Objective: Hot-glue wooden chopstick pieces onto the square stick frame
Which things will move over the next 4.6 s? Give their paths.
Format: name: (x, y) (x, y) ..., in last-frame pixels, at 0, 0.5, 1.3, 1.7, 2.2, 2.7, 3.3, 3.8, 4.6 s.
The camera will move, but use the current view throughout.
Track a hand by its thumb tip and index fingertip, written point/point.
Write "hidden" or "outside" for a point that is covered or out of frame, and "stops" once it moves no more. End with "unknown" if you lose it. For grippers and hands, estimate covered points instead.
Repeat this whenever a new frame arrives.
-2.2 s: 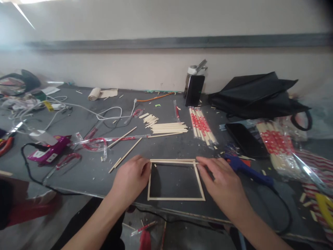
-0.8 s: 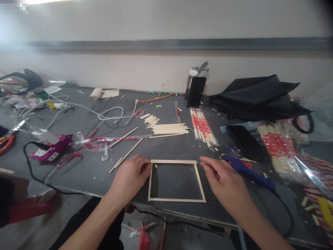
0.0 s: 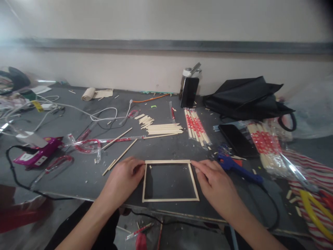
left hand: (144, 165)/(147, 169) (143, 165)/(147, 169) (144, 162)/(148, 161) (145, 162)/(148, 164) (144, 162)/(148, 164) (143, 161)/(148, 164) (143, 162)/(147, 161) stops
right hand: (199, 169)/(190, 163) (198, 168)/(189, 162) (193, 161)/(187, 157) (192, 160)/(185, 159) (191, 160)/(186, 160) (191, 159)/(186, 161) (194, 159)/(187, 158) (192, 160)/(187, 160) (231, 166)/(228, 154)

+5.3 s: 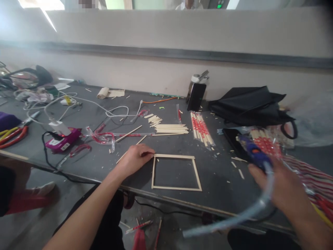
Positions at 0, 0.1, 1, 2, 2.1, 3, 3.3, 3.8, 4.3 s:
blue hot glue gun: (269, 155) (276, 154) (186, 153) (187, 154) (187, 154) (185, 159) stops
left hand: (152, 154)/(156, 155) (152, 154)/(157, 155) (152, 154)/(157, 155) (159, 149)/(161, 148) (152, 145)/(157, 145) (152, 154)/(155, 157) stops

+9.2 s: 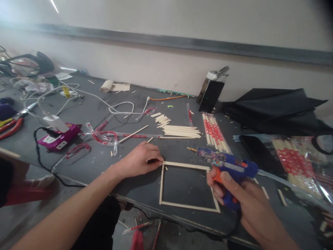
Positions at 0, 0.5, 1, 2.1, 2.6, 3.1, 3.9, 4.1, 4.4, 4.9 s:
blue hot glue gun: (232, 167) (262, 176) (254, 186) (263, 192) stops
left hand: (161, 162)/(164, 165) (160, 162)/(163, 163) (160, 167)/(162, 164) (160, 169)/(165, 164) (159, 169)/(165, 165) (162, 163)/(167, 161) stops
right hand: (221, 172)/(211, 177) (243, 179)/(249, 174) (247, 188)/(253, 179) (220, 176)/(210, 168) (221, 176)/(208, 170) (213, 173)/(207, 165) (200, 169)/(196, 168) (206, 168)/(201, 163) (209, 167)/(204, 165) (208, 167)/(204, 169)

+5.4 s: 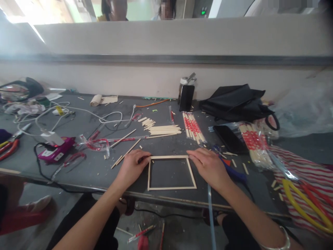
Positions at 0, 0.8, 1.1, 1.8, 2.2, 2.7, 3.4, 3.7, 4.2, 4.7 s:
blue hot glue gun: (228, 168) (228, 168) (223, 168) (255, 155) (231, 137) (205, 150) (184, 156) (183, 158) (185, 159) (181, 158)
wooden chopstick piece: (159, 135) (159, 135) (159, 135) (159, 135) (159, 135) (160, 136) (154, 141) (152, 143) (160, 133) (159, 132)
left hand: (149, 157)/(152, 156) (144, 201)/(148, 201) (145, 192)/(146, 184) (150, 187)/(151, 180) (158, 181)/(156, 178) (149, 139)/(151, 139) (142, 143)/(144, 145) (141, 147)/(142, 147) (152, 147)/(157, 141) (151, 146)/(154, 145)
right hand: (191, 156)/(187, 154) (256, 188)/(246, 177) (233, 179)/(234, 161) (241, 156)/(238, 159) (226, 141)/(212, 144) (199, 157)/(192, 160) (181, 161)/(180, 172) (179, 165)/(178, 176) (182, 164)/(182, 176) (178, 164)/(179, 174)

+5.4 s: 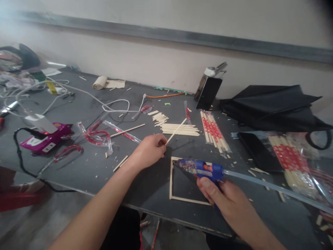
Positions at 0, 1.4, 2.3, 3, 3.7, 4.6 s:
right hand: (200, 179)/(197, 186) (200, 177)/(196, 185) (199, 176)/(198, 187) (200, 177)/(197, 187) (200, 177)/(196, 184) (203, 177)/(204, 192)

